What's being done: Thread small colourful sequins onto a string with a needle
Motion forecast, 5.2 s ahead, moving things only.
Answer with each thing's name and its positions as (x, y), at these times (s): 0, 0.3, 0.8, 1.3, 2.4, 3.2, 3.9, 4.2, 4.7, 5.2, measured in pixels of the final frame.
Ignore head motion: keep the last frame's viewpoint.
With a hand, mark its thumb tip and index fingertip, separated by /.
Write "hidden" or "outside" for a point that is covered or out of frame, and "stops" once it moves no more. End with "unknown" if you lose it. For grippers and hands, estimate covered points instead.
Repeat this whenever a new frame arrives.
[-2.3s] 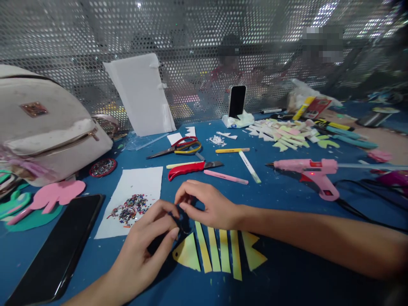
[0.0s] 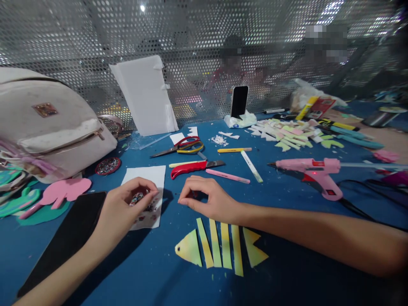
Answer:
thin needle with thread: (177, 202) (179, 213) (179, 214) (179, 215) stops
small sequin: (157, 191) (174, 215) (173, 216) (174, 216) (173, 216) (174, 216) (174, 216) (174, 216) (177, 218) hidden
left hand: (156, 191)/(155, 195) (171, 212)/(171, 210) (169, 214)/(170, 212) (169, 214)/(171, 212) (168, 213)/(171, 211) (169, 213)/(171, 212) (168, 214)/(171, 213) (168, 214)/(171, 213) (173, 215)/(175, 215) (174, 213)/(179, 220)
right hand: (181, 201)/(185, 206) (186, 210)/(194, 214) (186, 213)/(194, 218) (185, 213)/(194, 218) (185, 216)/(193, 220) (185, 215)/(194, 219) (186, 214)/(193, 218) (185, 215)/(194, 219) (182, 217)/(188, 220) (176, 225)/(183, 217)

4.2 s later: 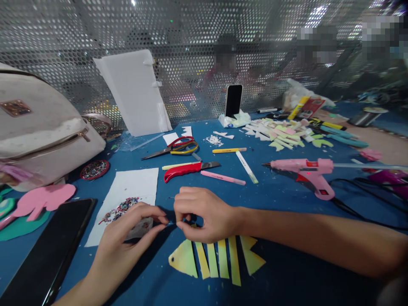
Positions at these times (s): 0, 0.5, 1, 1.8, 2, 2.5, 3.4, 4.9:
left hand: (161, 222)/(163, 221) (166, 223)/(168, 224) (167, 222)/(172, 229) (172, 267)/(189, 263) (168, 262)/(186, 259) (167, 252)/(179, 255) (163, 225)/(170, 230) (129, 198)/(132, 201)
right hand: (179, 222)/(188, 226) (176, 225)/(182, 228) (169, 234)/(176, 224) (179, 211)/(175, 214) (184, 210)/(178, 215) (175, 231)/(165, 229) (172, 226)/(173, 226) (172, 222)/(173, 224)

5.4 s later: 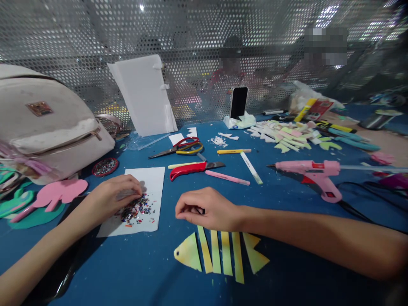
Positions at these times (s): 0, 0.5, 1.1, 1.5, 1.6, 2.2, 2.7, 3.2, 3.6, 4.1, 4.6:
left hand: (140, 194)/(139, 198) (138, 193)/(139, 199) (139, 193)/(139, 199) (139, 192)/(139, 198) (139, 192)/(140, 198) (139, 193)/(140, 198) (139, 192)/(139, 197) (150, 194)/(154, 198) (142, 190)/(144, 193) (140, 193)/(142, 198) (140, 193)/(142, 197)

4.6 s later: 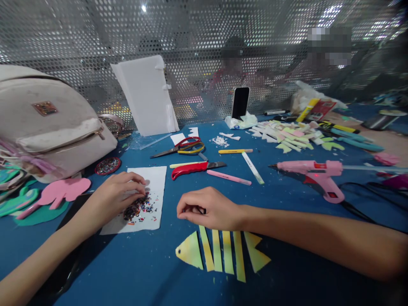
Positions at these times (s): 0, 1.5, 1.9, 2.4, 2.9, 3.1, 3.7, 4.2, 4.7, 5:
left hand: (142, 191)/(144, 195) (146, 194)/(149, 196) (148, 193)/(148, 197) (146, 191)/(146, 197) (157, 188)/(160, 193) (153, 188)/(159, 190) (147, 193)/(150, 197) (148, 195)/(150, 199) (145, 193)/(146, 199) (143, 199)/(143, 204)

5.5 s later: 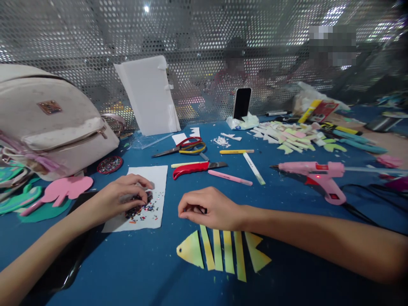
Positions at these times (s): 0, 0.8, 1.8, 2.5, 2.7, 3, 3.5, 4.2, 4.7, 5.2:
thin needle with thread: (178, 216) (179, 213) (194, 170) (184, 191) (184, 191) (183, 192) (183, 207) (182, 220) stops
small sequin: hidden hidden hidden (154, 197) (158, 191) (159, 191) (171, 215) (175, 227) stops
left hand: (145, 199)/(144, 205) (147, 198)/(146, 204) (144, 199)/(144, 204) (153, 196)/(153, 200) (153, 192)/(154, 193) (155, 193)/(158, 192) (164, 210)/(162, 201) (168, 223)/(169, 214) stops
right hand: (181, 217)/(183, 219) (182, 214)/(183, 217) (195, 167)/(199, 174) (185, 189)/(188, 193) (186, 189)/(187, 193) (185, 190)/(187, 194) (187, 206)/(189, 210) (189, 217)/(195, 223) stops

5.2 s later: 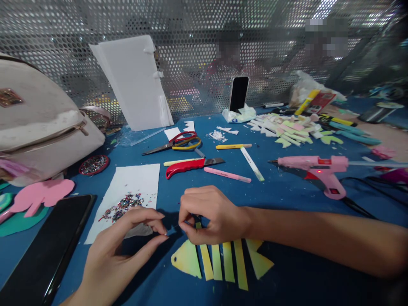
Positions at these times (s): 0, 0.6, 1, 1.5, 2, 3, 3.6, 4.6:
thin needle with thread: (175, 228) (175, 229) (175, 228) (175, 228) (175, 228) (174, 231) (175, 246) (173, 223)
left hand: (159, 230)/(159, 222) (161, 231)/(160, 222) (162, 232)/(164, 234) (162, 231)/(163, 234) (161, 231)/(164, 235) (163, 231)/(168, 235) (163, 243)/(176, 255) (157, 233)/(166, 242)
right hand: (185, 221)/(191, 228) (183, 223)/(190, 229) (185, 220)/(190, 227) (184, 220)/(189, 227) (185, 219)/(189, 227) (178, 226)/(183, 230) (176, 253)/(174, 245) (174, 220)/(173, 221)

